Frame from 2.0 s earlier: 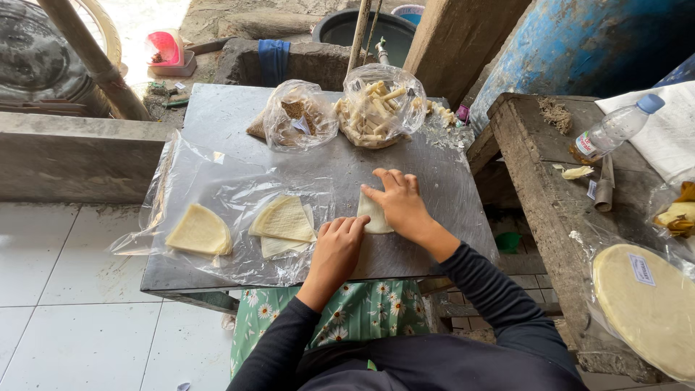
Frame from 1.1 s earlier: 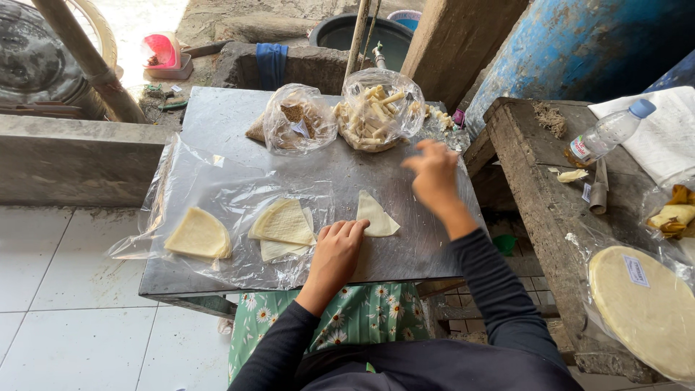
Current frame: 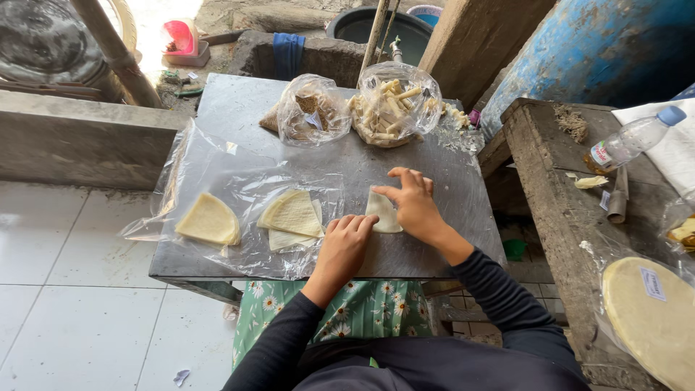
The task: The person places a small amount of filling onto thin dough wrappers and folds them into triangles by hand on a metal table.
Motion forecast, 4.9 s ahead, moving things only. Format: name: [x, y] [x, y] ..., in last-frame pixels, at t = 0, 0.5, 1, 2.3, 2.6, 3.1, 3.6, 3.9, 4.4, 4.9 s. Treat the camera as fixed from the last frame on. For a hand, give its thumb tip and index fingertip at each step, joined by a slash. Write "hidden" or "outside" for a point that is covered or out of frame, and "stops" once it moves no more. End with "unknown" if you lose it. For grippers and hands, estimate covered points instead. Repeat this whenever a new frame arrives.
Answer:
small white plastic scoop: [314, 122] [314, 122] [313, 121] [370, 170] [385, 221] [402, 207] [311, 119] stops
left hand: [361, 234]/[374, 217] [361, 235]/[373, 219] [366, 237]/[375, 220] [354, 231]/[365, 208] [368, 229]/[359, 209] [368, 226]/[359, 203] [364, 226]/[358, 197] [365, 223]/[360, 193] [369, 223]/[364, 187] [375, 217]/[372, 189]
right hand: [400, 199]/[379, 189] [385, 201]/[366, 190] [317, 127]/[321, 115] [382, 175]/[380, 169] [397, 219]/[391, 217] [412, 210]/[408, 205] [321, 126]/[327, 107] [374, 164]/[379, 151] [398, 226]/[404, 213] [381, 221]/[388, 215]

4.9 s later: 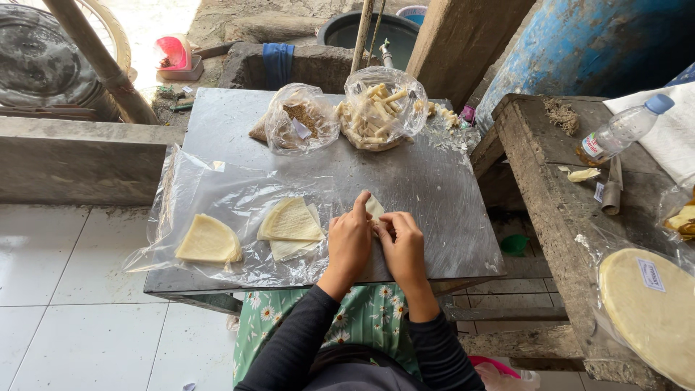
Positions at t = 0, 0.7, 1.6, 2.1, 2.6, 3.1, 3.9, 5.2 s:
thin triangular dough wrapper: [375, 212] [372, 213] [373, 211] [377, 211] [367, 204] [368, 205] [362, 182] hidden
left hand: [369, 221]/[365, 193] [369, 228]/[376, 206] [369, 220]/[370, 203] [368, 215]/[370, 202] [364, 207]/[360, 187] [362, 201]/[352, 183] [350, 166]/[335, 141] [293, 225]/[287, 195]
right hand: [375, 224]/[382, 218] [377, 239]/[375, 227] [378, 224]/[380, 220] [378, 224]/[378, 216] [371, 210]/[375, 206] [371, 204]/[376, 199] [356, 167]/[367, 161] [491, 111]/[491, 107]

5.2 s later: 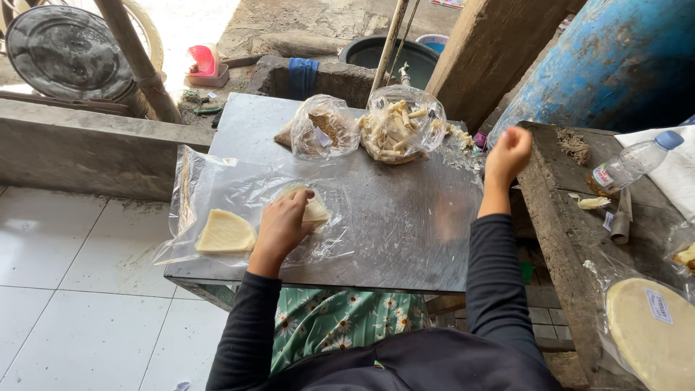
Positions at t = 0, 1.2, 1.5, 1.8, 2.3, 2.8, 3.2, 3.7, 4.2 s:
thin triangular dough wrapper: [309, 207] [297, 183] [402, 229] [393, 230] [394, 228] [396, 233] [391, 232] stops
left hand: [313, 225]/[310, 195] [293, 182]/[293, 169] [399, 211]/[402, 197] [385, 219]/[389, 203] [396, 259]/[391, 226] [389, 235]/[385, 221] [378, 244]/[377, 226] [379, 244]/[372, 220] [378, 243]/[372, 222]
right hand: [509, 134]/[509, 130] [480, 169]/[474, 151] [478, 169]/[469, 152] [481, 164]/[475, 150] [472, 154]/[464, 149] [440, 210]/[422, 196] [410, 218]/[392, 212] [409, 221]/[390, 212] [396, 175]/[380, 162]

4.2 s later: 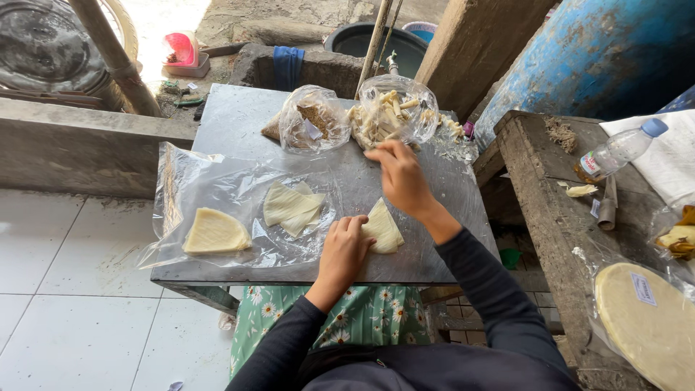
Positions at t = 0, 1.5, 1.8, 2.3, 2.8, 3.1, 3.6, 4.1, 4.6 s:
small white plastic scoop: [312, 130] [347, 128] [383, 211] [380, 236] [368, 167] [319, 133] stops
left hand: [371, 239]/[365, 218] [366, 240]/[360, 220] [360, 239]/[356, 220] [363, 236]/[356, 217] [361, 237]/[354, 219] [357, 238]/[356, 218] [372, 231]/[375, 214] [375, 238]/[378, 216] [375, 241]/[377, 218]
right hand: [387, 169]/[371, 157] [352, 134]/[355, 130] [393, 218]/[391, 212] [388, 242]/[388, 238] [388, 170]/[379, 166] [327, 125]/[327, 120] [414, 231]/[412, 223] [396, 253]/[402, 246] [388, 243]/[394, 233]

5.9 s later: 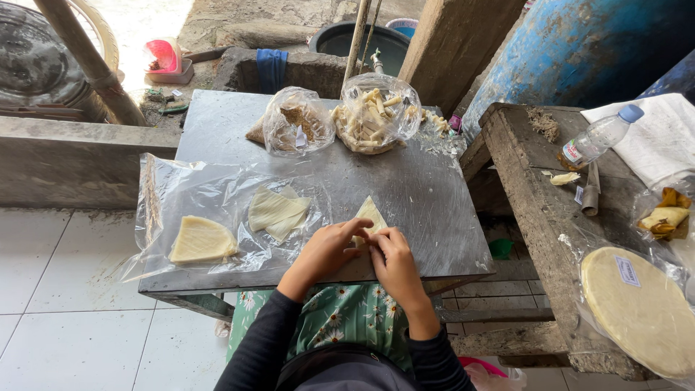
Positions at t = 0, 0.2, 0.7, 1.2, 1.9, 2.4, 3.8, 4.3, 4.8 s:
thin triangular dough wrapper: [370, 216] [369, 217] [370, 218] [371, 218] [371, 217] [368, 216] [370, 197] [369, 203] [397, 147]
left hand: [361, 251]/[369, 222] [361, 240]/[366, 222] [361, 229]/[363, 214] [364, 235]/[364, 220] [361, 229]/[360, 216] [358, 220]/[360, 211] [364, 190]/[343, 158] [363, 221]/[355, 193] [362, 217]/[356, 197]
right hand: [370, 245]/[368, 234] [363, 255]/[365, 236] [372, 231]/[370, 225] [371, 240]/[374, 232] [369, 237]/[374, 229] [370, 223]/[373, 219] [372, 169]/[381, 167] [379, 204]/[375, 198] [407, 152]/[402, 153]

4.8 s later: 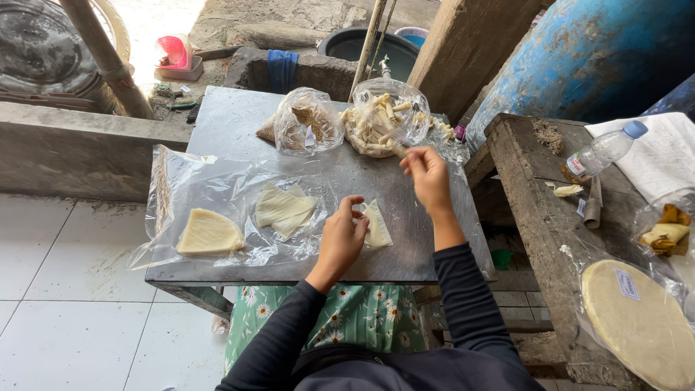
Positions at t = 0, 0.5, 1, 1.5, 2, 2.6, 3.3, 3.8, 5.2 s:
small white plastic scoop: [309, 137] [309, 137] [302, 135] [305, 129] [309, 122] [369, 206] [372, 234] [338, 154] [305, 137]
left hand: [365, 219]/[359, 200] [358, 220]/[360, 209] [360, 235]/[356, 227] [363, 236]/[358, 228] [360, 235]/[357, 224] [350, 231]/[350, 212] [350, 226]/[349, 211] [351, 228]/[350, 213] [352, 232]/[353, 214]
right hand: [410, 157]/[405, 158] [328, 133]/[334, 132] [306, 138]/[309, 134] [311, 125]/[311, 128] [310, 125]/[312, 121] [379, 210]/[377, 205] [382, 238]/[377, 233] [350, 157]/[351, 149] [450, 165]/[432, 153]

